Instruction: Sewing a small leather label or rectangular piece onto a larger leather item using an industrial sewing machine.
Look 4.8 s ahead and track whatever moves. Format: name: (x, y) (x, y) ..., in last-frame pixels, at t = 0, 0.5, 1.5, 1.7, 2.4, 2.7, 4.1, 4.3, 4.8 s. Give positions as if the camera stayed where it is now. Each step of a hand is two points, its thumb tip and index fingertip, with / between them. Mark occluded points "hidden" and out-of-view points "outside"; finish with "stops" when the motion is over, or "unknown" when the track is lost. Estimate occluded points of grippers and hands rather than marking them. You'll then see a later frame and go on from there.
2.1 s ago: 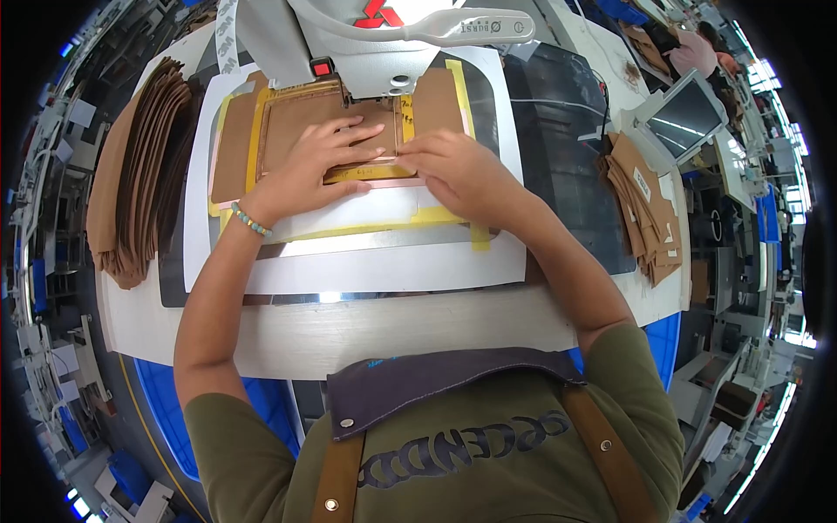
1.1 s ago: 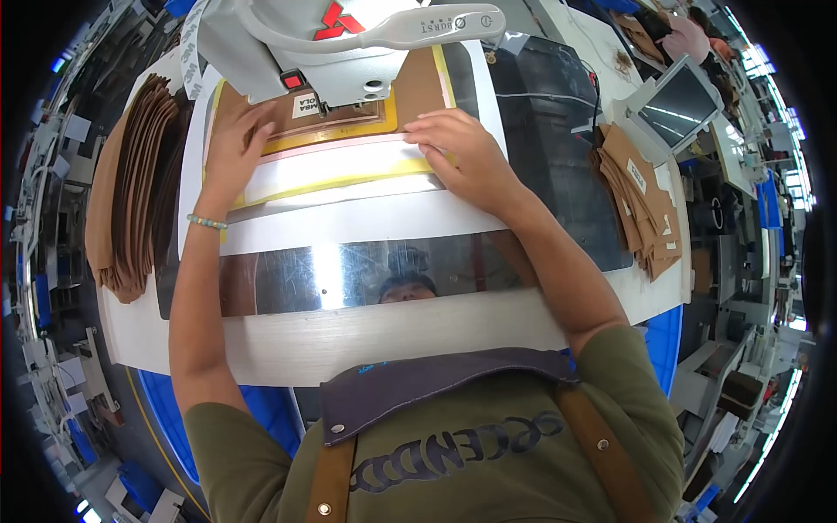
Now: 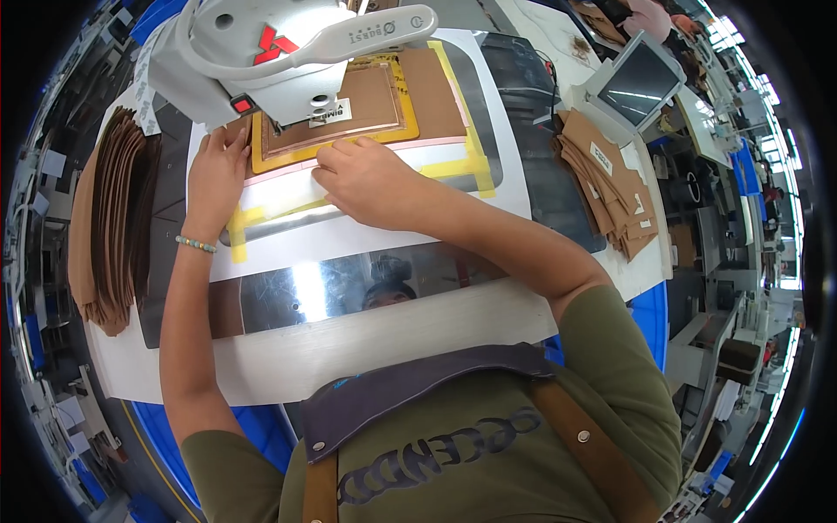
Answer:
brown leather panel with labelled pocket: (351, 107) (392, 100) (129, 378) (152, 418) (196, 424) (196, 424) (196, 424) (196, 424) hidden
small white cloth strip: hidden hidden hidden hidden hidden hidden (338, 177) (339, 176) (398, 66)
left hand: (243, 150)/(242, 132) (281, 133)/(274, 134) (116, 386)/(97, 358) (157, 468)/(133, 456) (121, 382)/(109, 371) (263, 228)/(265, 195) (321, 182)/(318, 181) (319, 181)/(319, 179) (312, 182)/(303, 158)
right hand: (335, 197)/(323, 178) (387, 183)/(381, 166) (400, 171)/(382, 149) (400, 168)/(382, 146) (391, 180)/(378, 161) (393, 179)/(378, 160) (355, 183)/(358, 173) (359, 175)/(359, 169) (399, 66)/(390, 69)

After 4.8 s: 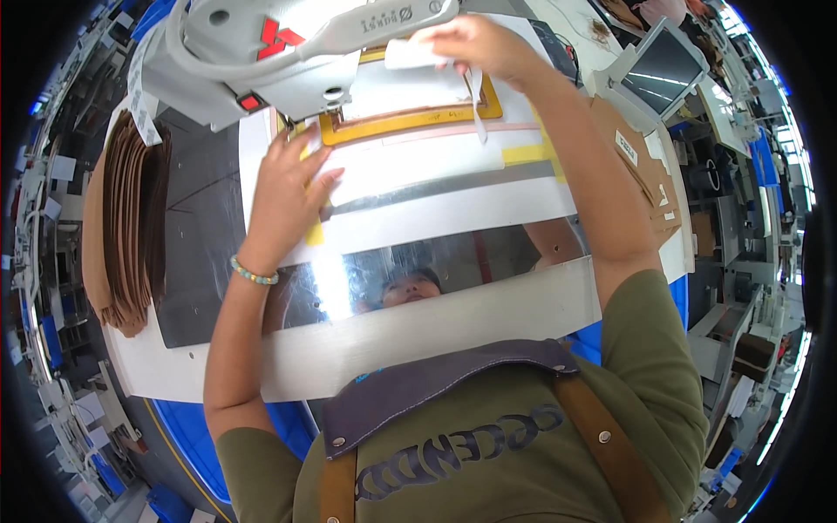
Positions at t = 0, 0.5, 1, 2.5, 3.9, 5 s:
brown leather panel: hidden hidden hidden hidden (100, 226) (213, 220)
small white cloth strip: (418, 54) (356, 107) (359, 111) (469, 75) hidden hidden
left hand: (333, 175)/(323, 150) (353, 182)/(331, 142) (351, 180)/(333, 135) (349, 177)/(331, 138) (109, 196)/(106, 190) (205, 322)/(199, 310)
right hand: (420, 54)/(410, 57) (360, 114)/(354, 112) (379, 102)/(377, 99) (470, 68)/(466, 76) (464, 74)/(445, 72) (309, 192)/(300, 192)

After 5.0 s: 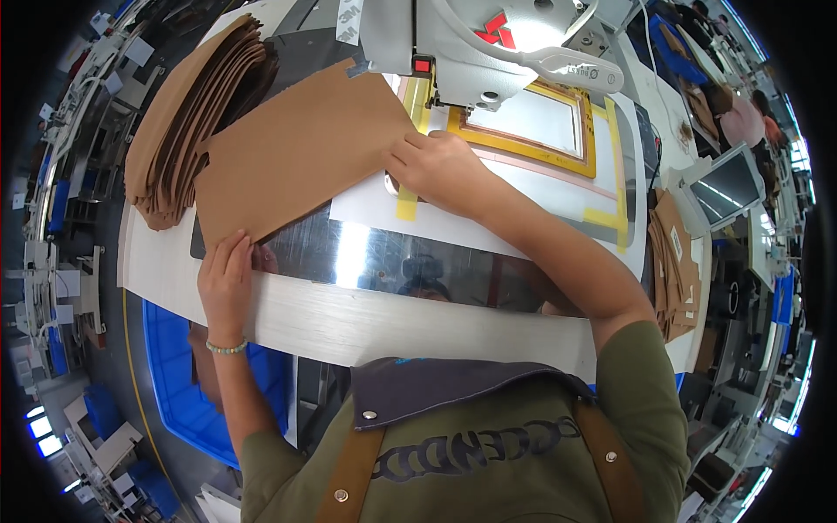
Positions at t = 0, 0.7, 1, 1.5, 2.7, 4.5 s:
brown leather panel: (303, 154) (442, 116) (514, 115) (521, 118) (539, 124) (560, 128)
small brown leather piece with white label: (675, 243) (675, 243) (675, 243) (675, 243) (675, 243) (682, 227)
left hand: (245, 248)/(246, 234) (325, 148)/(338, 129) (401, 139)/(422, 125) (395, 167)/(408, 130) (391, 164)/(406, 126) (369, 138)/(384, 105)
right hand: (407, 170)/(400, 166) (538, 180)/(540, 180) (596, 193)/(595, 188) (599, 207)/(608, 180) (598, 207)/(605, 184) (686, 222)/(684, 225)

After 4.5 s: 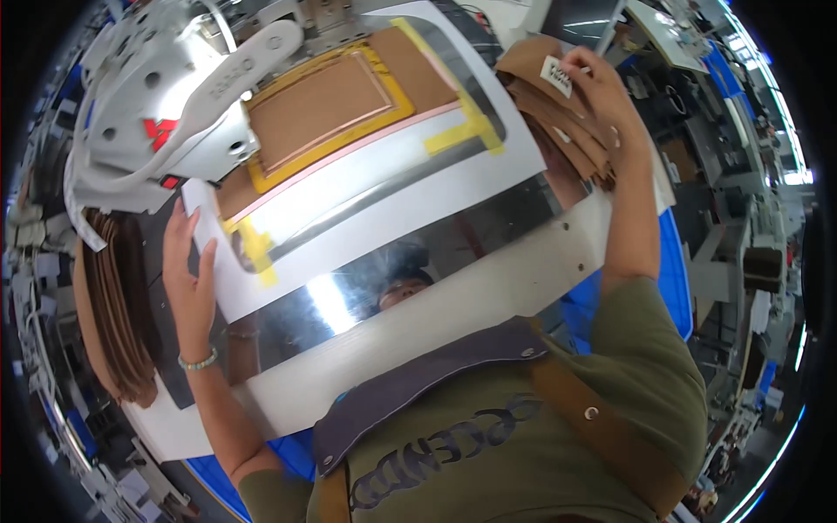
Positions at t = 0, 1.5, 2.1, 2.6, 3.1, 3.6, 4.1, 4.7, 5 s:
brown leather panel: (330, 111) (330, 111) (330, 111) (330, 111) (330, 111) (330, 111) (324, 133) (336, 169) (332, 176)
small brown leather piece with white label: (552, 76) (304, 112) (315, 109) (319, 107) (314, 104) (308, 103) (317, 136) (331, 167) (342, 170)
left hand: (208, 244)/(198, 210) (215, 173)/(219, 159) (249, 156)/(256, 135) (240, 150)/(241, 119) (226, 139)/(233, 110) (226, 172)/(240, 138) (217, 173)/(223, 153) (225, 216)/(236, 202) (250, 220)/(261, 202)
right hand: (555, 68)/(556, 71) (291, 160)/(265, 166) (291, 162)/(266, 169) (295, 160)/(269, 168) (293, 153)/(266, 163) (285, 158)/(264, 165) (285, 144)/(264, 144) (298, 163)/(279, 170) (344, 139)/(324, 137)

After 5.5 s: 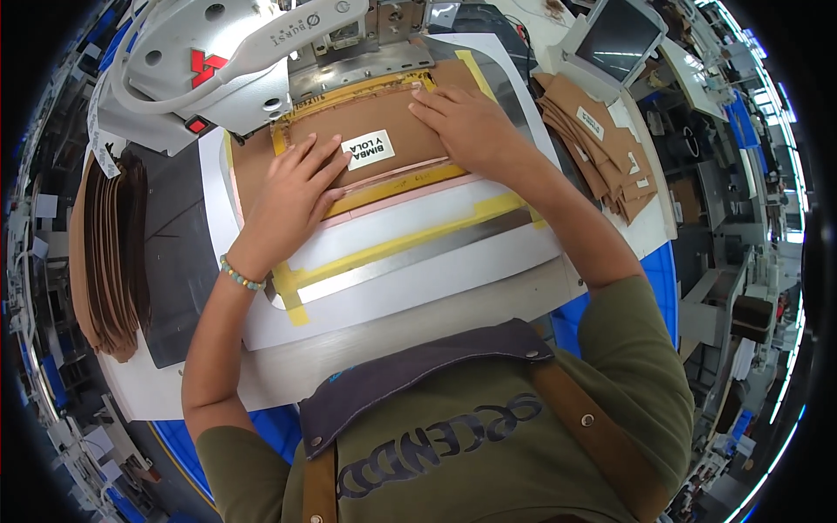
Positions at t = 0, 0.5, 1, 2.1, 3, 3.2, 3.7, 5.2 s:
brown leather panel: (366, 144) (356, 146) (333, 153) (271, 184) (252, 198) (249, 201) (250, 199) (237, 166)
small brown leather piece with white label: (368, 148) (363, 148) (349, 152) (278, 175) (256, 182) (252, 185) (254, 183) (240, 156)
left hand: (332, 191)/(344, 155) (334, 192)/(344, 155) (341, 189)/(341, 151) (320, 181)/(315, 143) (273, 208)/(282, 179) (285, 230)/(295, 193) (298, 228)/(303, 183) (287, 192)/(289, 153)
right hand: (441, 128)/(416, 108) (441, 130)/(413, 106) (427, 131)/(399, 109) (341, 149)/(326, 135) outside/(514, 513) outside/(484, 519) (517, 517)/(524, 517) (369, 170)/(358, 164)

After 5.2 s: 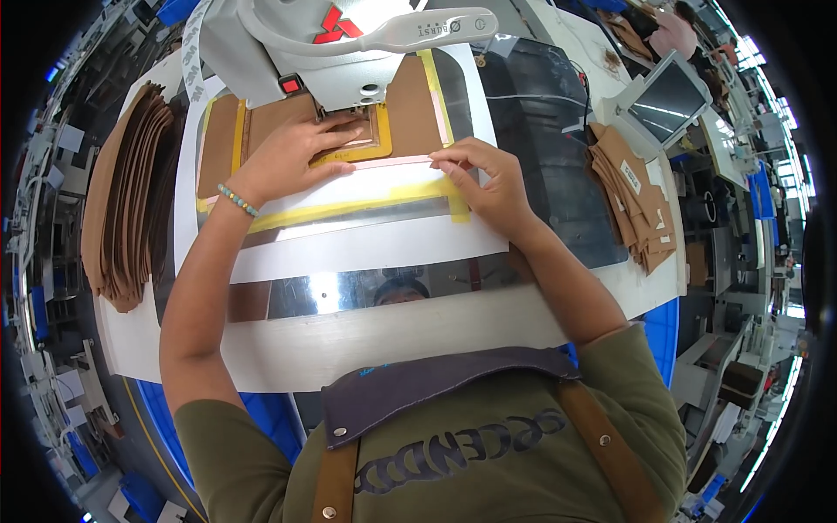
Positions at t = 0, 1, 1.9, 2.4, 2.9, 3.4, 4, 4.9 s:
brown leather panel: (320, 128) (328, 118) (420, 96) (425, 97) (233, 206) (182, 260) (220, 428) hidden
small brown leather piece with white label: (303, 128) (309, 115) (309, 115) (417, 98) (217, 237) (180, 277) (229, 423) hidden
left hand: (351, 172)/(359, 136) (225, 145)/(218, 123) (310, 122)/(304, 110) (305, 113)/(299, 106) (171, 292)/(164, 254) (111, 338)/(103, 325) (217, 465)/(209, 464) (339, 195)/(338, 155)
right hand: (443, 169)/(434, 161) (466, 201)/(453, 191) (410, 189)/(392, 169) (421, 170)/(415, 160) (426, 167)/(420, 151) (429, 160)/(418, 145) (429, 157)/(418, 138) (487, 169)/(487, 132)

